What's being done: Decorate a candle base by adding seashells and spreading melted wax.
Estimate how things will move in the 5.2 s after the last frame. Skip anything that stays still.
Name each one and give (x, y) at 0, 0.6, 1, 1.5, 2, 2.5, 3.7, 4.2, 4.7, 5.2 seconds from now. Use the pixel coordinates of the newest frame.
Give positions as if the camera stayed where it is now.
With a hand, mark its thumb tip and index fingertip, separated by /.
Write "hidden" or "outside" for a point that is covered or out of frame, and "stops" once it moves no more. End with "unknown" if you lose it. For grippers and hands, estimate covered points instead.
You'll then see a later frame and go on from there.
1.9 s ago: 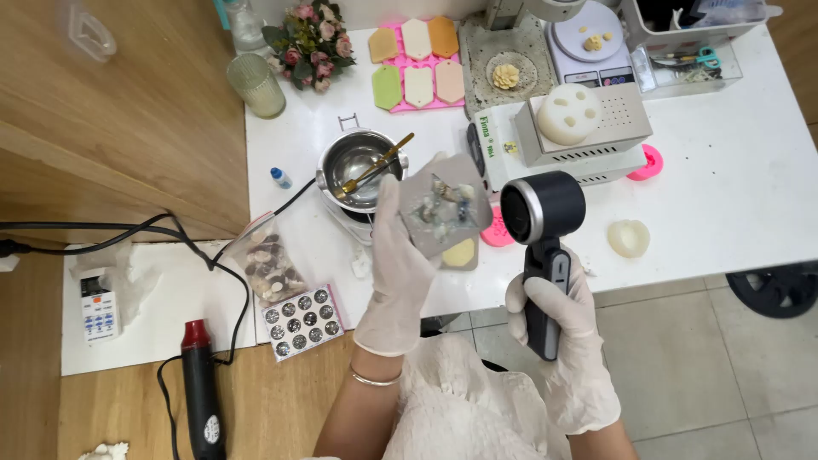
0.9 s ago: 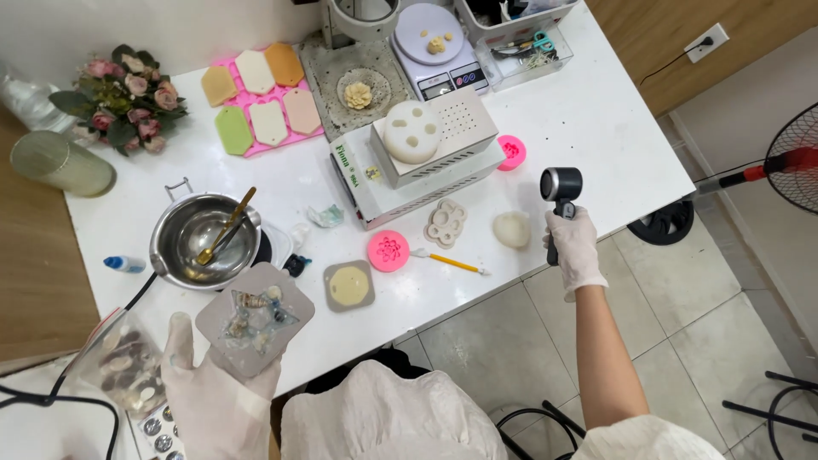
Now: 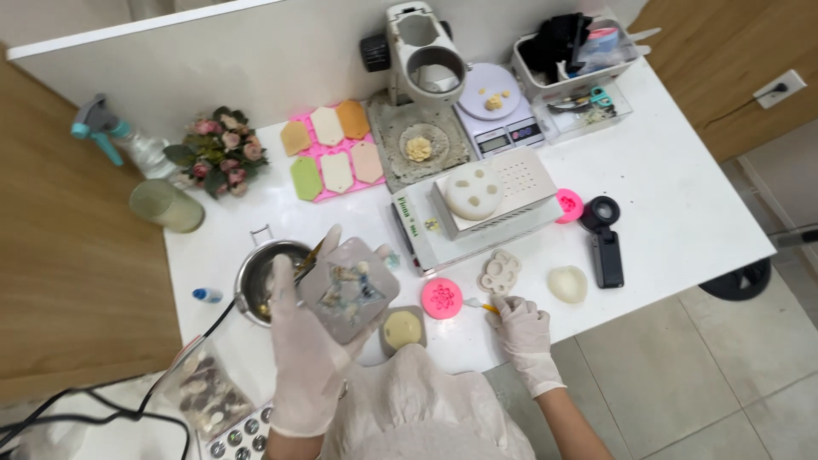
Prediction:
grey square silicone star mold with seashells: (349, 289) (309, 295) (276, 314) (288, 318) (282, 311) (302, 316) (312, 311) (313, 315) (320, 315) (377, 367)
yellow-handled silicone spatula: (493, 309) (406, 335) (290, 387) (312, 385) (336, 396) (333, 377) (362, 374) (323, 390) (353, 369) (474, 365)
left hand: (276, 257)/(341, 228) (225, 275)/(289, 209) (189, 298)/(275, 218) (209, 281)/(305, 228) (192, 281)/(295, 229) (229, 277)/(320, 230) (235, 283)/(325, 245) (235, 282)/(327, 243) (243, 288)/(336, 249) (324, 354)/(373, 337)
right hand: (495, 315)/(501, 298) (491, 296)/(482, 275) (417, 318)/(410, 301) (420, 332)/(414, 323) (439, 345)/(426, 334) (428, 325)/(428, 331) (421, 345)/(414, 341) (431, 334)/(429, 310) (430, 321)/(444, 303) (507, 317)/(505, 302)

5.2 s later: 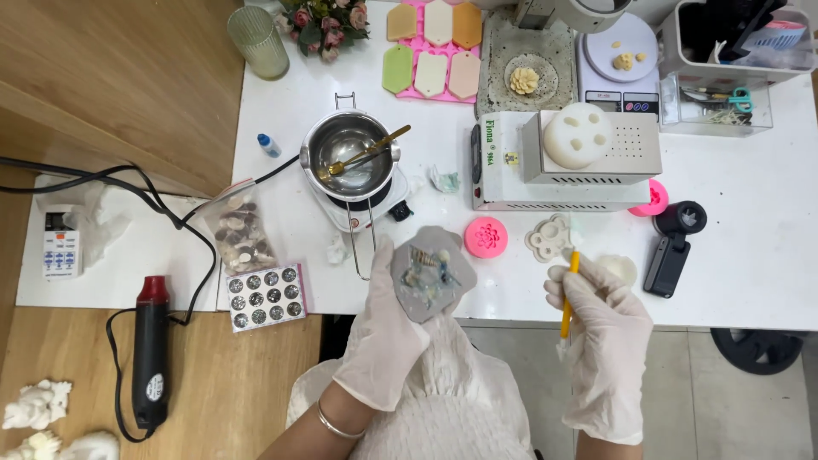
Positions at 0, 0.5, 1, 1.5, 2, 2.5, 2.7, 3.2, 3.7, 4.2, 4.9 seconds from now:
grey square silicone star mold with seashells: (429, 272) (383, 274) (377, 278) stops
yellow-handled silicone spatula: (570, 289) (472, 306) (374, 295) (320, 251) (329, 219) (333, 208) (334, 208) (339, 217) (344, 223) (335, 213) (337, 211)
small gold spoon: (366, 152) (366, 152) (366, 152) (364, 154) (359, 146) (361, 190) (361, 203) (364, 203) (365, 209) (369, 206) (370, 213)
left hand: (380, 242)/(428, 246) (376, 260)/(363, 258) (376, 287)/(392, 282) (320, 259)/(350, 264) (327, 227)/(341, 235) (333, 216)/(341, 215) (334, 216)/(343, 223) (340, 229)/(346, 225) (347, 231)/(350, 229) (337, 220)/(342, 218) (339, 218)/(342, 213)
right hand: (576, 276)/(576, 262) (467, 297)/(471, 288) (379, 289)/(384, 278) (401, 142)/(408, 135) (388, 154)/(400, 153) (404, 199)/(402, 192) (398, 215)/(396, 206) (398, 218)/(386, 198) (402, 221)/(387, 197) (411, 223)/(391, 195) (410, 230)/(386, 204)

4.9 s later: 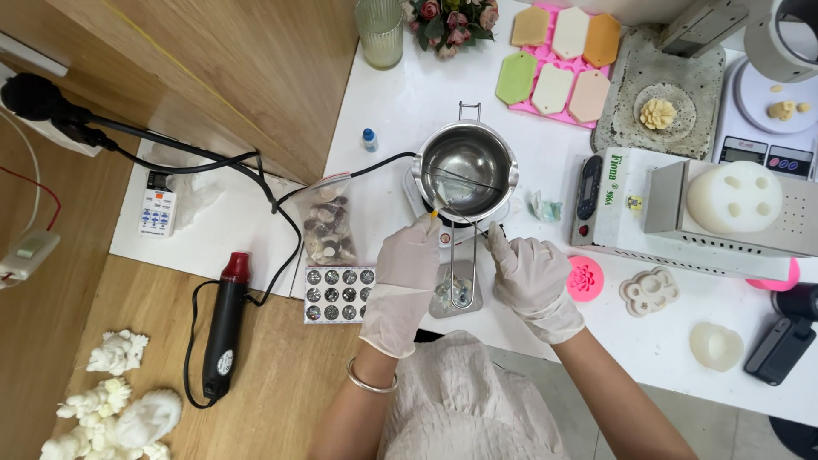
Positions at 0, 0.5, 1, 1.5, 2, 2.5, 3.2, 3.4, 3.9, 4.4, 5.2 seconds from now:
yellow-handled silicone spatula: (435, 215) (432, 212) (446, 208) (449, 210) (451, 212) (453, 217) (448, 218) (442, 222) (453, 208) (465, 194) (462, 191)
small gold spoon: (478, 227) (481, 213) (474, 231) (477, 231) (471, 234) (465, 234) (495, 224) (518, 236) (567, 256) (577, 278) (586, 289)
left hand: (437, 223)/(436, 217) (436, 220)/(434, 213) (448, 227)/(444, 207) (451, 227)/(449, 209) (454, 229)/(449, 212) (454, 229)/(452, 219) (449, 231)/(448, 217) (444, 233)/(430, 228) (440, 182)/(444, 181) (429, 189)/(430, 182) (433, 189)/(435, 181)
right hand: (502, 249)/(492, 219) (501, 239)/(497, 228) (489, 254)/(473, 264) (492, 253)/(477, 264) (484, 259)/(475, 273) (476, 261)/(472, 276) (510, 251)/(497, 257) (538, 264)/(524, 260) (584, 296)/(571, 296) (592, 312)/(572, 312) (598, 329)/(584, 328)

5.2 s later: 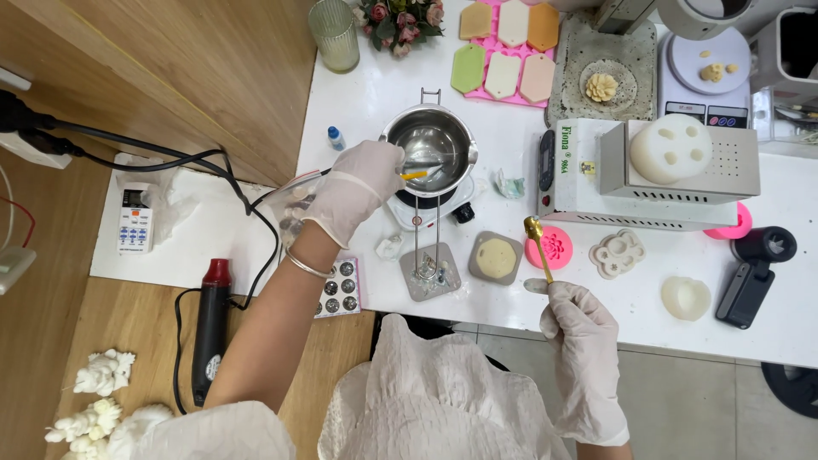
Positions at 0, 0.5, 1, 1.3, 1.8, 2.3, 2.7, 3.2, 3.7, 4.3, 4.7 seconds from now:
grey square silicone star mold with seashells: (429, 271) (429, 271) (429, 271) (429, 271) (429, 271) (432, 279) (437, 277) (458, 295) (532, 289) (594, 230) (588, 227)
yellow-handled silicone spatula: (414, 175) (394, 172) (395, 172) (535, 205) (503, 211) (495, 223) stops
small gold spoon: (542, 254) (538, 238) (560, 249) (630, 261) (664, 288) (597, 281) (565, 292) (581, 307) (643, 355) (647, 308) (649, 316)
left hand: (392, 181)/(393, 173) (368, 180)/(365, 183) (366, 198)/(364, 195) (522, 233)/(522, 243) (493, 234)/(486, 229) (421, 294)/(397, 289) (417, 276)/(405, 280) (438, 300)/(431, 302) (485, 267)/(512, 257) (525, 209)/(577, 176) (519, 210)/(565, 179)
right hand: (558, 290)/(546, 292) (554, 273)/(541, 275) (574, 284)/(561, 286) (633, 299)/(617, 302) (670, 329)/(652, 331) (616, 316)/(604, 320) (583, 324)/(565, 323) (603, 340)/(594, 337) (658, 392)/(669, 370) (713, 378)/(719, 358) (681, 382)/(719, 343)

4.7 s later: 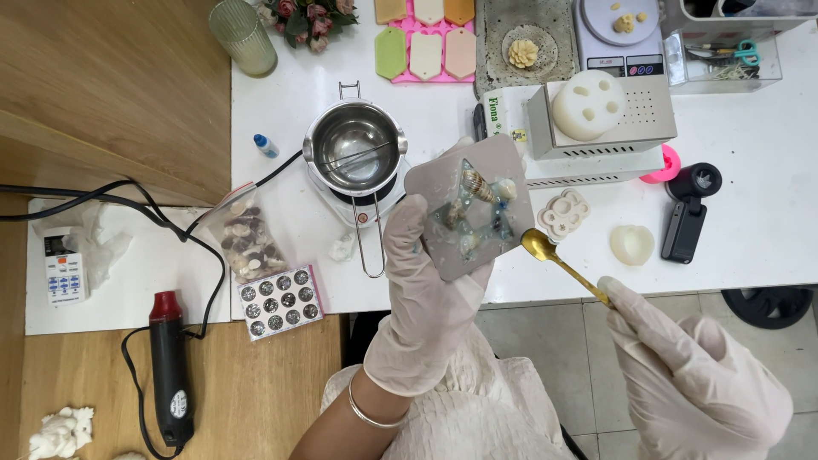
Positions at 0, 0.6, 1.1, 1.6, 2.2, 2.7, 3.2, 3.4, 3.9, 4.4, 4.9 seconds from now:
grey square silicone star mold with seashells: (470, 207) (456, 204) (426, 204) (171, 226) (249, 189) (306, 94) (316, 57) (326, 66) (304, 45) (325, 64) (321, 54)
small gold spoon: (573, 271) (553, 269) (548, 269) (418, 167) (454, 163) (531, 174) (498, 153) (482, 154) (498, 155) (506, 162) (493, 173)
left hand: (413, 195)/(464, 151) (393, 193)/(452, 149) (356, 193)/(415, 144) (86, 237)/(152, 185) (187, 181)/(247, 162) (204, 75)/(328, 35) (211, 27)/outside (218, 32)/outside (302, 86)/(312, 34) (259, 57)/(346, 29) (195, 31)/outside
right hand: (606, 329)/(634, 287) (602, 323)/(613, 279) (600, 329)/(604, 278) (447, 174)/(446, 163) (495, 170)/(492, 179) (566, 194)/(559, 196) (570, 189)/(571, 178) (554, 188)/(568, 166) (577, 188)/(568, 169) (588, 186)/(573, 176) (545, 188)/(542, 178)

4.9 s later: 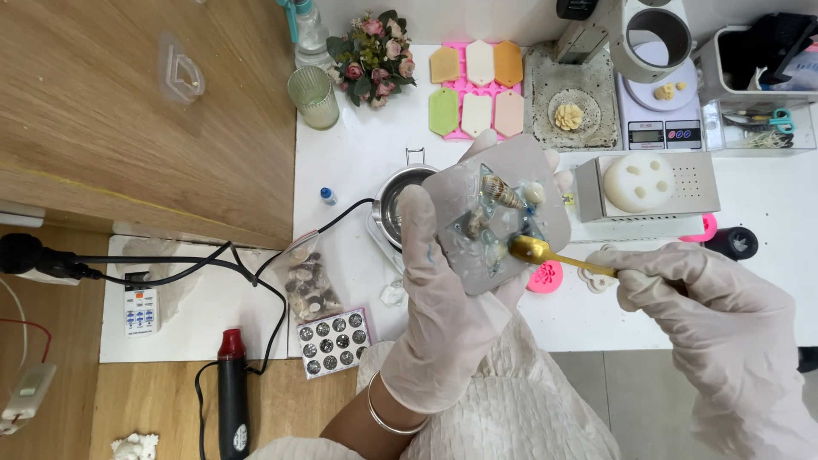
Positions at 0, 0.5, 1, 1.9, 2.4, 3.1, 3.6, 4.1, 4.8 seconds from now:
grey square silicone star mold with seashells: (496, 213) (498, 218) (496, 217) (504, 217) (491, 218) (440, 248) (456, 246) (471, 240) (516, 219)
yellow-handled silicone spatula: (487, 245) (487, 245) (487, 245) (487, 245) (487, 245) (487, 245) (487, 245) (519, 256) (637, 295)
small gold spoon: (575, 262) (577, 269) (593, 268) (585, 258) (632, 270) (546, 289) (527, 268) (533, 308) (533, 308)
left hand: (399, 191)/(490, 138) (405, 192)/(491, 139) (401, 193)/(489, 146) (444, 197)/(513, 171) (531, 254)/(472, 171) (365, 229)/(440, 201) (383, 220)/(460, 199) (390, 211)/(454, 175) (418, 180)/(504, 128)
right hand: (625, 281)/(620, 270) (627, 288)/(619, 277) (638, 288)/(638, 275) (666, 305)/(664, 257) (683, 316)/(694, 281) (554, 307)/(552, 296) (526, 285)/(531, 284) (498, 244)/(496, 231) (670, 286)/(644, 285)

